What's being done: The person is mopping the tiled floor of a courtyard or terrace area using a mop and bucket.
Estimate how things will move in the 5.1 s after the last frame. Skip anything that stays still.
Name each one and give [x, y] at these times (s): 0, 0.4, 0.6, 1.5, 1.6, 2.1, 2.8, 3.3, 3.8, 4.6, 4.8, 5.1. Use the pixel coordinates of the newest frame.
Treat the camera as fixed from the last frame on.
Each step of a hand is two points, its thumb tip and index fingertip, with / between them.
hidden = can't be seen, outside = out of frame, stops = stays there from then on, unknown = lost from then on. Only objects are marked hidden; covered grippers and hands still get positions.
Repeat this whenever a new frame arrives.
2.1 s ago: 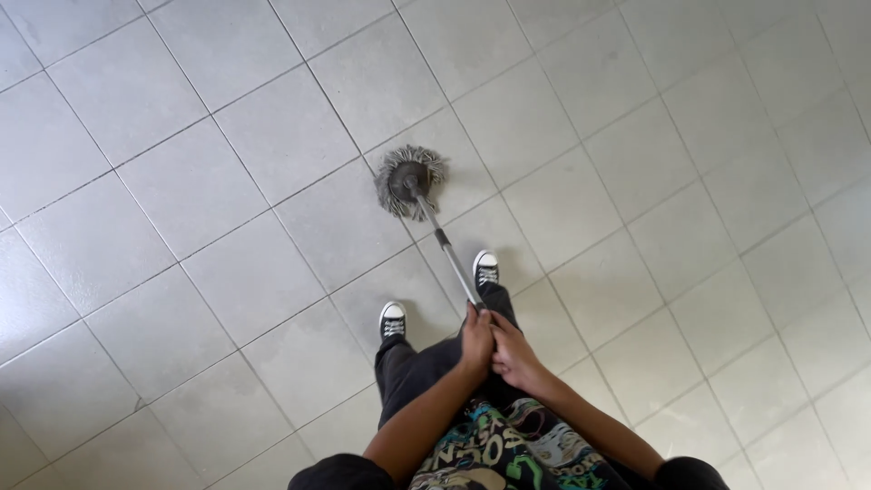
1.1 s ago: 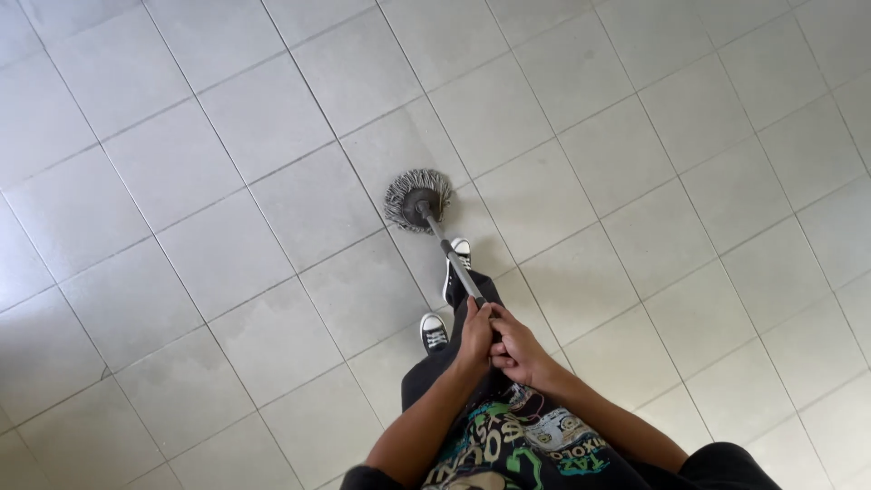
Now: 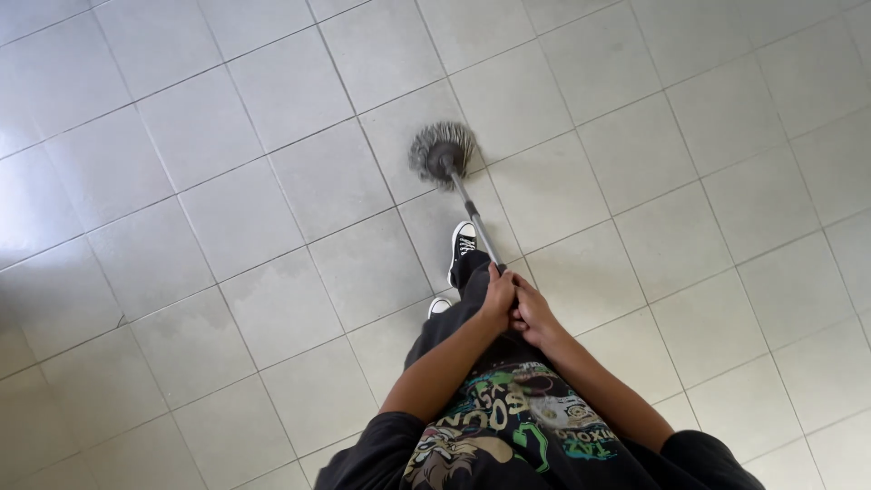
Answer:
grey string mop with metal handle: [471, 208] [480, 177] [460, 106] [542, 139] [537, 108] [571, 84] [562, 25] [625, 111] [619, 55] [649, 97] [658, 98] [641, 40]
left hand: [508, 268]/[492, 262] [508, 248]/[495, 248] [489, 178]/[478, 184] [571, 205]/[552, 207] [572, 168]/[551, 172] [631, 144]/[592, 144] [566, 104]/[557, 111] [633, 184]/[624, 192] [620, 131]/[622, 143] [666, 172]/[639, 170] [679, 166]/[650, 166] [668, 93]/[640, 97]
right hand: [511, 289]/[512, 278] [516, 247]/[517, 238] [488, 174]/[490, 169] [574, 209]/[573, 204] [567, 174]/[562, 174] [612, 178]/[605, 179] [595, 83]/[592, 88] [704, 170]/[691, 171] [676, 105]/[661, 114] [714, 154]/[692, 161] [716, 144]/[694, 154] [672, 82]/[659, 90]

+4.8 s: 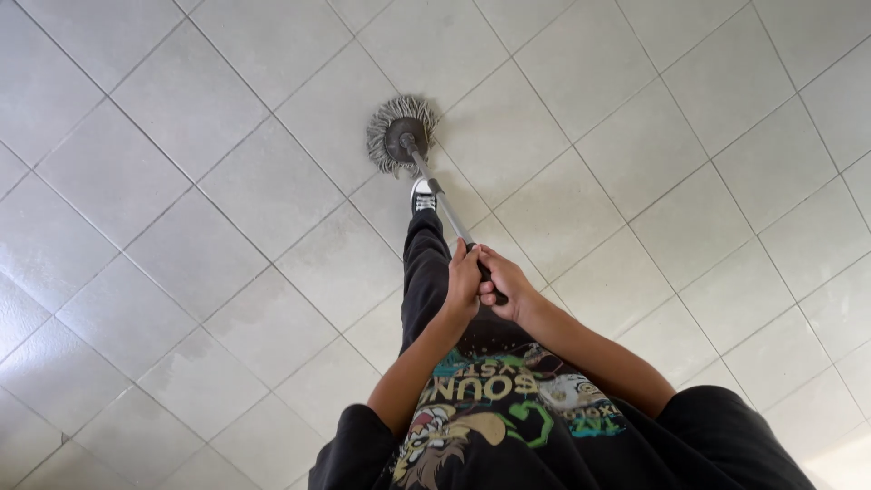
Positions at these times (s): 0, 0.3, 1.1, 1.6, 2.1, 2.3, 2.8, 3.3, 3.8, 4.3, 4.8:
grey string mop with metal handle: [434, 186] [402, 120] [449, 174] [394, 25] [464, 85] [456, 36] [484, 8] [571, 73] outside [625, 35] outside
left hand: [476, 249]/[461, 241] [446, 174]/[431, 169] [491, 256]/[470, 239] [445, 110]/[426, 107] [515, 157]/[492, 155] [506, 106]/[485, 104] [546, 95]/[521, 93] [617, 152]/[586, 147] [559, 15]/[536, 26] [683, 100]/[648, 102] outside
right hand: [481, 251]/[477, 248] [439, 170]/[441, 167] [479, 250]/[484, 246] [438, 117]/[437, 118] [518, 165]/[511, 169] [514, 110]/[503, 116] [544, 87]/[535, 83] [637, 130]/[620, 136] outside [697, 94]/[680, 92] outside

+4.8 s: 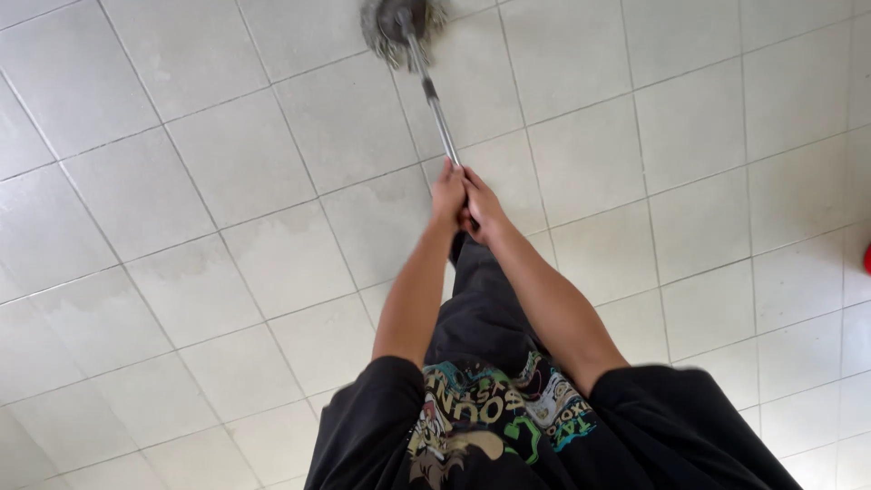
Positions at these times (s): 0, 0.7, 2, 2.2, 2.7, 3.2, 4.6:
grey string mop with metal handle: [429, 90] [503, 199] [557, 211] [567, 153] [573, 48] [674, 159] [643, 46]
left hand: [472, 179]/[457, 173] [537, 278]/[517, 263] [576, 278]/[558, 265] [589, 223]/[570, 213] [582, 133]/[565, 126] [696, 226]/[665, 215] [676, 125]/[648, 124]
right hand: [466, 176]/[468, 168] [545, 293]/[539, 281] [589, 298]/[577, 291] [601, 234]/[586, 233] [603, 149]/[598, 141] [703, 245]/[685, 239] [698, 128]/[679, 127]

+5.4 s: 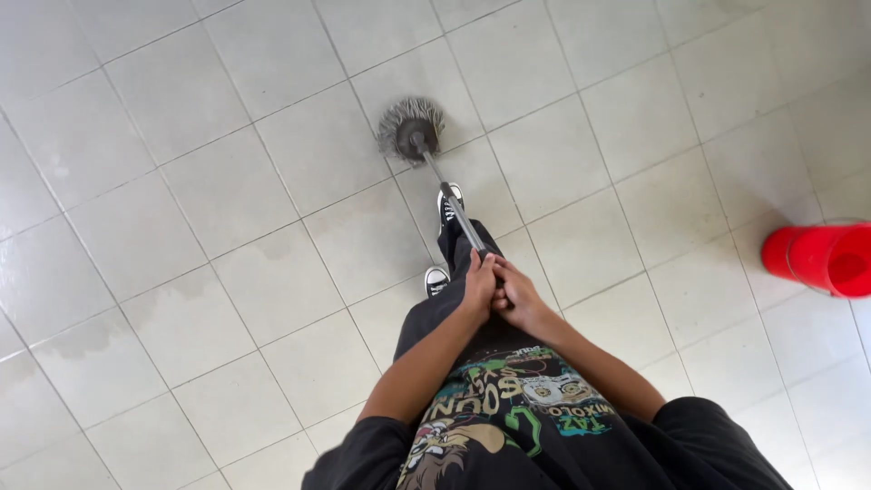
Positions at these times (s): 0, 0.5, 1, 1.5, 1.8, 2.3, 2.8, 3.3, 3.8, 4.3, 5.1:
grey string mop with metal handle: [446, 191] [443, 115] [446, 71] [509, 157] [492, 41] [477, 37] [524, 102] [478, 53] [549, 110] outside [621, 12]
left hand: [487, 253]/[473, 246] [465, 183]/[454, 181] [471, 148]/[464, 147] [532, 210]/[516, 211] [527, 117]/[513, 119] [510, 114]/[493, 114] [566, 153]/[544, 155] [521, 118]/[512, 116] [595, 169]/[572, 171] [530, 20]/[510, 31] [664, 73]/[631, 83]
right hand: [488, 266]/[490, 253] [477, 155]/[479, 148] [488, 117]/[488, 110] [560, 199]/[555, 187] [530, 90]/[526, 89] [526, 76]/[521, 76] [582, 147]/[573, 148] unknown

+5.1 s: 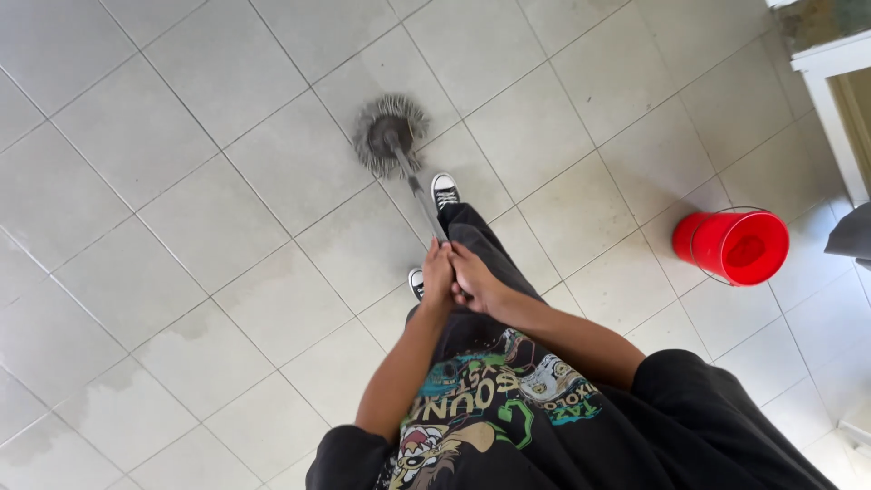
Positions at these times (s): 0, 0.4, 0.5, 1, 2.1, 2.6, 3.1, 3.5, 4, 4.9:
grey string mop with metal handle: [414, 184] [363, 59] [366, 64] [462, 171] [508, 166] [479, 37] [559, 72] [510, 9] outside outside
left hand: [458, 245]/[445, 238] [403, 124]/[394, 123] [410, 133]/[401, 133] [511, 233]/[493, 228] [545, 223]/[524, 221] [532, 96]/[514, 105] [610, 135]/[586, 140] [555, 78]/[535, 87] [566, 49]/[545, 55] [600, 28]/[576, 40]

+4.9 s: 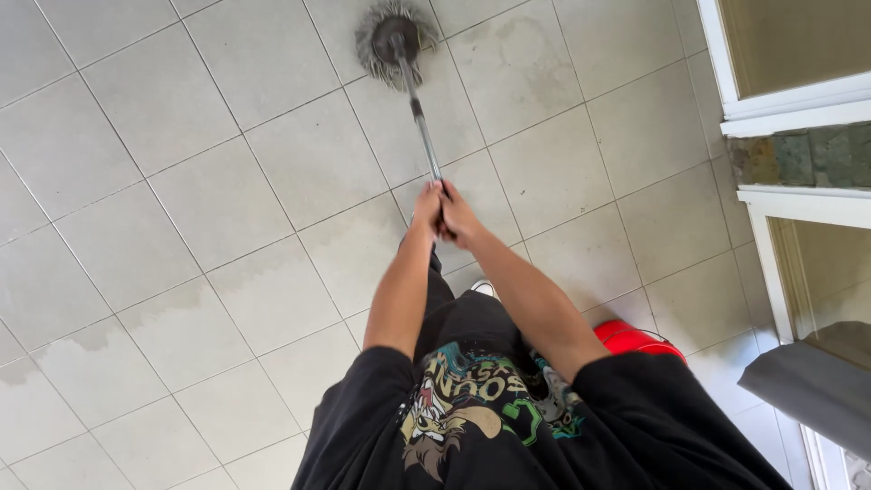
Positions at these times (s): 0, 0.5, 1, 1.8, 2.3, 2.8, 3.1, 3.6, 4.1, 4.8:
grey string mop with metal handle: [416, 109] [481, 214] [495, 152] [532, 181] [533, 163] [544, 127] [585, 200] [561, 46] [608, 115] [642, 50]
left hand: [447, 182]/[437, 179] [518, 277]/[501, 266] [529, 211]/[512, 207] [571, 238]/[547, 232] [556, 230]/[538, 224] [574, 195]/[567, 197] [612, 262]/[596, 260] [583, 115]/[566, 120] [630, 191]/[608, 185] [667, 116]/[642, 113]
right hand: [439, 207]/[442, 203] [515, 301]/[512, 288] [526, 241]/[523, 236] [579, 267]/[572, 258] [571, 245]/[566, 234] [580, 214]/[575, 204] [630, 287]/[621, 273] [585, 137]/[579, 137] [660, 199]/[648, 194] [695, 124]/[681, 123]

